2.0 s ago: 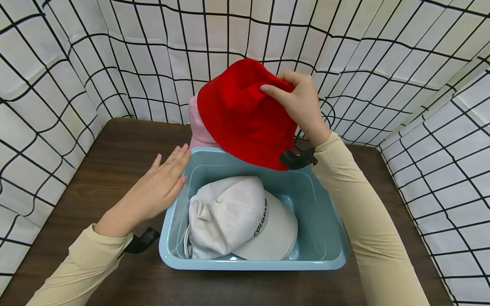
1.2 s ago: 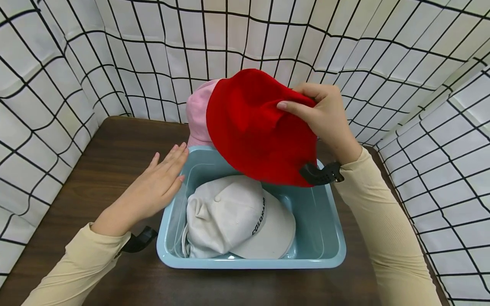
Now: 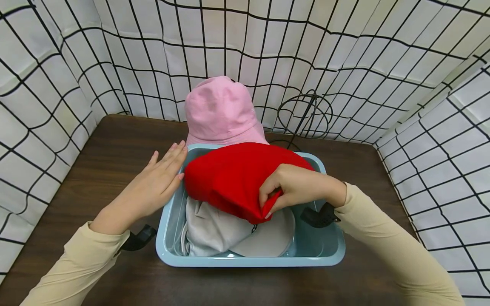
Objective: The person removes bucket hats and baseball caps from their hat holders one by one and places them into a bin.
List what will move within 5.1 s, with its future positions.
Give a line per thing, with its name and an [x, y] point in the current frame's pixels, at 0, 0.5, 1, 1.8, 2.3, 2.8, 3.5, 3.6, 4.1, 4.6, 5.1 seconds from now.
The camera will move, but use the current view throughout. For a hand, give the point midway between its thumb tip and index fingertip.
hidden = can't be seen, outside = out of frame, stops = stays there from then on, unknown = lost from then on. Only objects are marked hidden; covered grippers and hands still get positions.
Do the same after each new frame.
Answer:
red bucket hat: [237, 178] [238, 194] [237, 199] [238, 208] stops
right hand: [255, 214] [246, 237] [241, 242] [219, 213] [211, 220] unknown

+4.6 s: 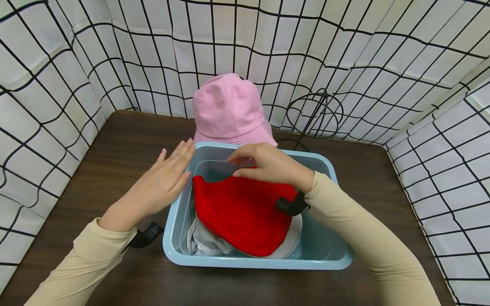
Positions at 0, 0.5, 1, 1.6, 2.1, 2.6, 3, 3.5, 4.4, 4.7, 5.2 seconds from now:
right hand: [224, 169] [237, 136] [237, 106] [233, 90] [227, 87] [227, 88] [227, 86] [228, 80] [238, 60] [238, 62] [226, 80]

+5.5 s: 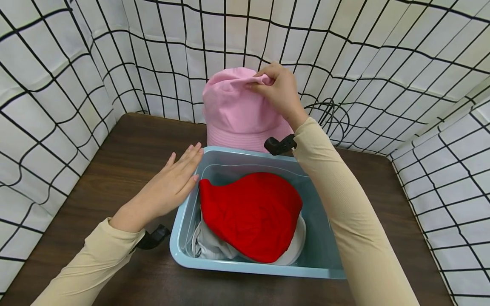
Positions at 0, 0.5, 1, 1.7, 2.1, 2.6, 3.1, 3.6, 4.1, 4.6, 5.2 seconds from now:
pink bucket hat: [243, 110] [243, 107] [249, 115] [247, 117] [249, 125] [249, 127] [251, 142] [262, 153] [270, 170] [273, 181] [273, 202]
right hand: [240, 84] [244, 85] [255, 106] [273, 144] [271, 160] [266, 166] [263, 182] [275, 193] [280, 213] [278, 224] [275, 255]

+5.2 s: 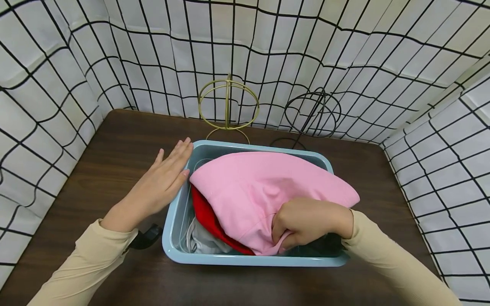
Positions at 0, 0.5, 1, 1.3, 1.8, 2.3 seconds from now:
pink bucket hat: [265, 196] [264, 198] [264, 199] [258, 202] stops
right hand: [268, 248] [269, 228] [228, 194] [220, 200] unknown

